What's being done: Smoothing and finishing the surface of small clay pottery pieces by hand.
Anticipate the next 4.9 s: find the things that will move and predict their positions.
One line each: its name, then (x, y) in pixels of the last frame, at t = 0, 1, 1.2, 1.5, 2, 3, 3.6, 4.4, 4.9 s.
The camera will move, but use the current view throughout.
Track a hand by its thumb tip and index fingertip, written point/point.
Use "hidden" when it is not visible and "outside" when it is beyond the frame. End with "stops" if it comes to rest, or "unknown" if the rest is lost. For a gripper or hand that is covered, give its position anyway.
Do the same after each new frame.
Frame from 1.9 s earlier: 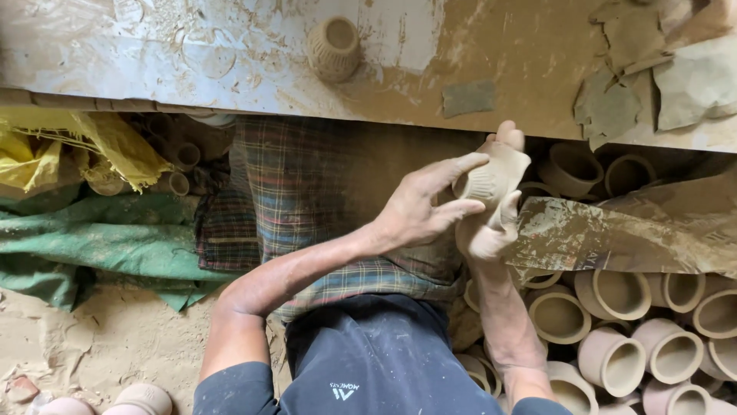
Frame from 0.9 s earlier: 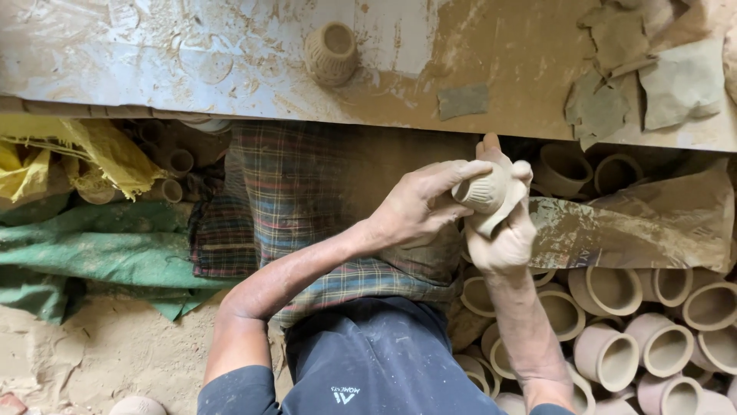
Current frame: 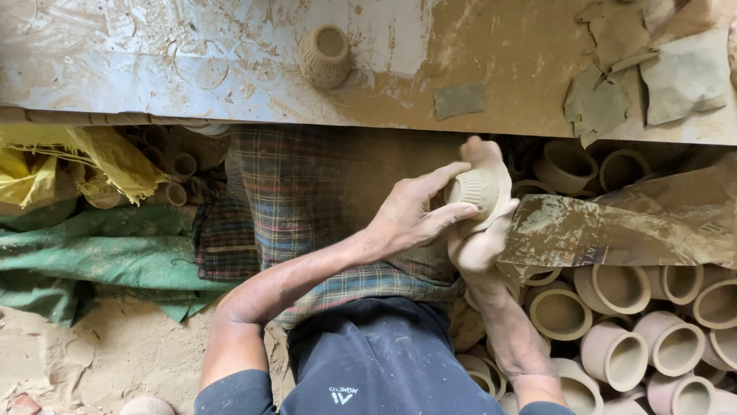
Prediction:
small ribbed clay cup: (473, 193) (481, 204) (486, 208) (494, 200) (489, 205) (482, 191) (480, 196) (492, 196) (489, 197)
large gray-green sandpaper sheet: (495, 184) (511, 204) (518, 201) (527, 189) (522, 197) (502, 173) (506, 182) (524, 184) (520, 183)
left hand: (474, 216)/(469, 166) (470, 215)/(477, 193) (460, 231)/(475, 184) (459, 234)/(494, 195) (466, 226)/(486, 176) (443, 220)/(490, 198) (450, 215)/(489, 190) (446, 223)/(495, 201) (460, 221)/(494, 178)
right hand: (521, 198)/(489, 149) (495, 232)/(495, 182) (514, 230)/(497, 182) (534, 211)/(516, 171) (520, 224)/(502, 177) (516, 184)/(481, 159) (501, 204)/(486, 167) (530, 203)/(501, 167) (522, 203)/(503, 168)

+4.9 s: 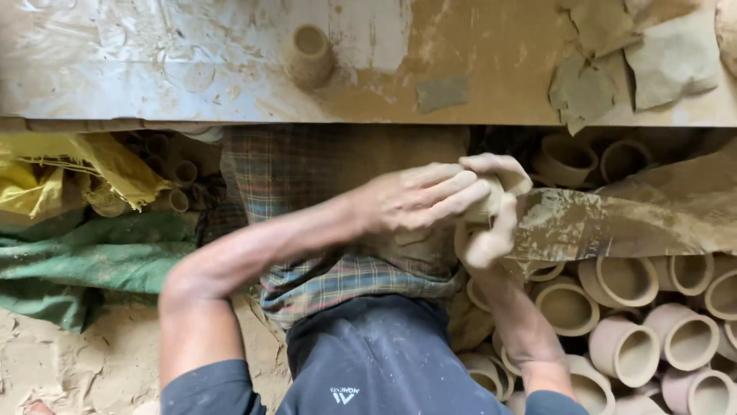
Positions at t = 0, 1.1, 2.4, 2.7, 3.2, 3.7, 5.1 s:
small ribbed clay cup: (481, 197) (414, 154) (398, 158) (388, 175) (367, 175) (360, 175) (404, 151)
large gray-green sandpaper sheet: (510, 182) (496, 166) (453, 161) (522, 77) (499, 81) stops
small gray sandpaper strip: (442, 92) (442, 92) (442, 92) (442, 92) (442, 92) (430, 119) hidden
left hand: (455, 222)/(485, 178) (395, 136)/(427, 148) (376, 132)/(406, 158) (362, 143)/(400, 184) (340, 140)/(384, 175) (338, 142)/(381, 177) (388, 142)/(413, 131)
right hand: (512, 201)/(494, 167) (480, 184)/(491, 139) (464, 179)/(480, 125) (506, 92)/(511, 66) (447, 130)/(456, 85) (435, 134)/(431, 100) (419, 168)/(426, 135)

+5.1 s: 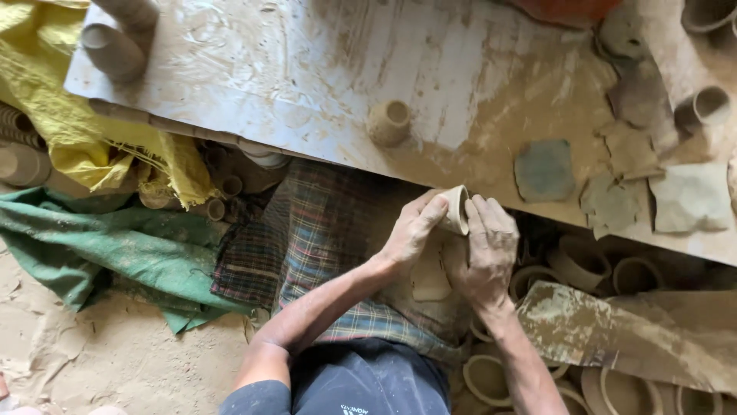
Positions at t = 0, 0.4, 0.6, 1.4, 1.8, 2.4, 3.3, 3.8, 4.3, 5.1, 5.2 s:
small ribbed clay cup: (453, 210) (453, 216) (427, 204) (434, 220) (442, 257) (427, 234) (436, 239) (435, 225) (440, 222) (453, 232) (455, 225)
small gray sandpaper strip: hidden hidden (516, 212) (500, 228) (487, 228) (470, 230) hidden hidden hidden (456, 257) (457, 251)
left hand: (442, 199)/(462, 196) (441, 198)/(459, 205) (417, 190)/(437, 197) (434, 198)/(452, 211) (458, 234)/(471, 236) (430, 199)/(460, 226) (445, 211)/(456, 230) (445, 200)/(453, 217) (446, 191)/(457, 212) (459, 205)/(465, 202) (460, 216)/(468, 205)
right hand: (463, 227)/(478, 200) (471, 220)/(476, 198) (514, 219)/(501, 205) (505, 232)/(492, 222) (477, 235)/(495, 208) (495, 254)/(480, 215) (449, 247)/(440, 237) (450, 246)/(446, 235) (456, 238)/(449, 224) (452, 255)/(442, 256) (454, 250)/(442, 252)

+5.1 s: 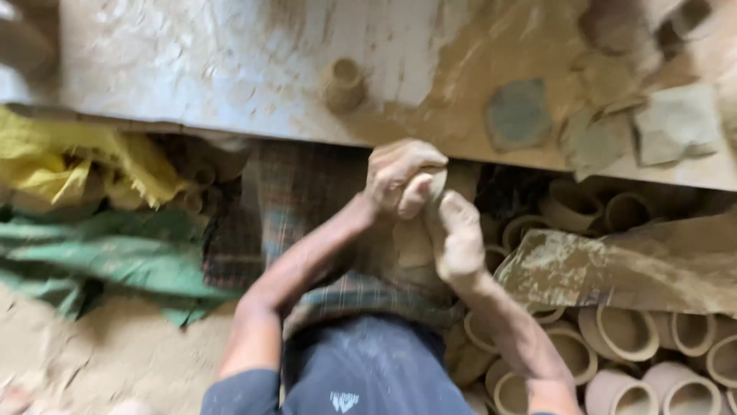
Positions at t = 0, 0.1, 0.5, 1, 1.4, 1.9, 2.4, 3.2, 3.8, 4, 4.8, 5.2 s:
small ribbed clay cup: (426, 184) (426, 176) (429, 171) (421, 172) (414, 165) (417, 180) (428, 171) (432, 170) (429, 171) (432, 172) (419, 180) (417, 174)
left hand: (428, 153)/(436, 149) (430, 165)/(438, 152) (433, 147)/(440, 156) (429, 144)/(440, 162) (418, 129)/(434, 149) (422, 161)/(428, 153) (424, 149)/(435, 153) (433, 162)/(440, 152) (427, 159)/(446, 163) (427, 162)/(441, 161) (435, 197)/(447, 168) (438, 176)/(441, 167)
right hand: (430, 208)/(422, 211) (432, 203)/(420, 207) (421, 202)/(424, 203) (422, 194)/(420, 189) (435, 183)/(425, 171) (427, 198)/(417, 215) (425, 197)/(419, 203) (428, 191)/(423, 189) (421, 202)/(423, 196) (428, 206)/(427, 215) (448, 196)/(427, 200) (443, 194)/(421, 208)

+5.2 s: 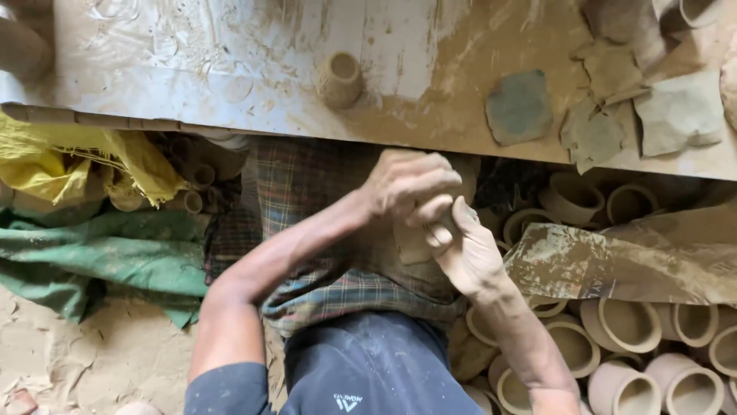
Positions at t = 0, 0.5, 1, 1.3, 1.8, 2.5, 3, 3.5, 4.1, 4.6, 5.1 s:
small ribbed clay cup: (425, 173) (422, 164) (388, 173) (388, 186) (401, 201) (394, 183) (404, 197) (401, 182) (406, 182) (399, 184) (408, 178)
small gray sandpaper strip: (450, 218) (456, 183) (427, 196) (460, 194) (442, 189) (417, 182) hidden hidden hidden (417, 197) (419, 202)
left hand: (446, 176)/(450, 167) (450, 153)/(441, 132) (397, 165)/(400, 158) (372, 155)/(405, 177) (401, 173)/(416, 193) (386, 149)/(408, 171) (403, 160)/(418, 184) (401, 151)/(415, 172) (399, 147)/(419, 169) (405, 185)/(411, 163) (405, 157)/(417, 160)
right hand: (451, 194)/(428, 207) (460, 185)/(441, 173) (445, 195)/(425, 181) (460, 206)/(454, 192) (395, 232)/(391, 216) (423, 201)/(416, 184) (398, 220)/(394, 204) (404, 208)/(394, 196) (399, 204)/(403, 183) (425, 193)/(396, 203) (423, 204)/(408, 224)

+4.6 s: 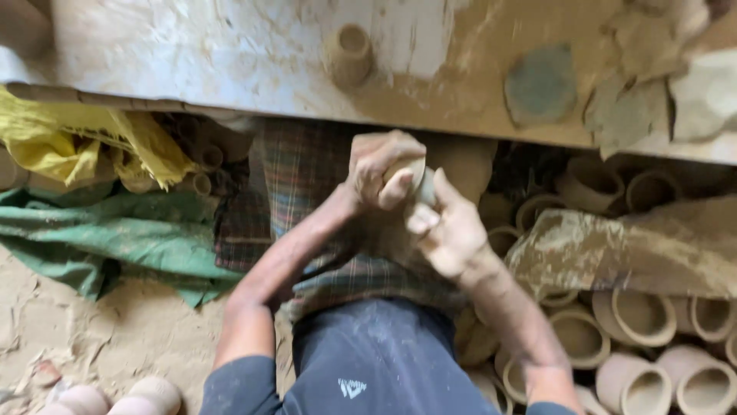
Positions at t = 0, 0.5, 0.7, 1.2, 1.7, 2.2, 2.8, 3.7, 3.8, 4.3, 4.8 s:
small ribbed clay cup: (407, 175) (416, 169) (413, 169) (428, 172) (428, 189) (427, 174) (420, 155) (427, 167) (432, 155) (422, 155) (423, 179)
small gray sandpaper strip: (425, 189) (427, 194) (428, 196) (438, 198) (448, 200) (455, 183) (463, 160) hidden hidden hidden hidden
left hand: (413, 177)/(419, 154) (413, 148)/(425, 151) (416, 162)/(430, 149) (431, 166)/(440, 149) (436, 177)/(444, 160) (436, 146)/(448, 159) (415, 117)/(440, 138) (431, 138)/(450, 148) (431, 136)/(449, 146) (417, 113)/(445, 133) (444, 169)/(448, 146)
right hand: (433, 185)/(403, 195) (431, 196)/(416, 217) (443, 190)/(425, 212) (446, 184)/(419, 199) (449, 190)/(426, 208) (425, 191)/(424, 191) (469, 183)/(464, 158) (424, 190)/(420, 179) (423, 191)/(418, 185) (455, 177)/(453, 155) (446, 174)/(428, 184)

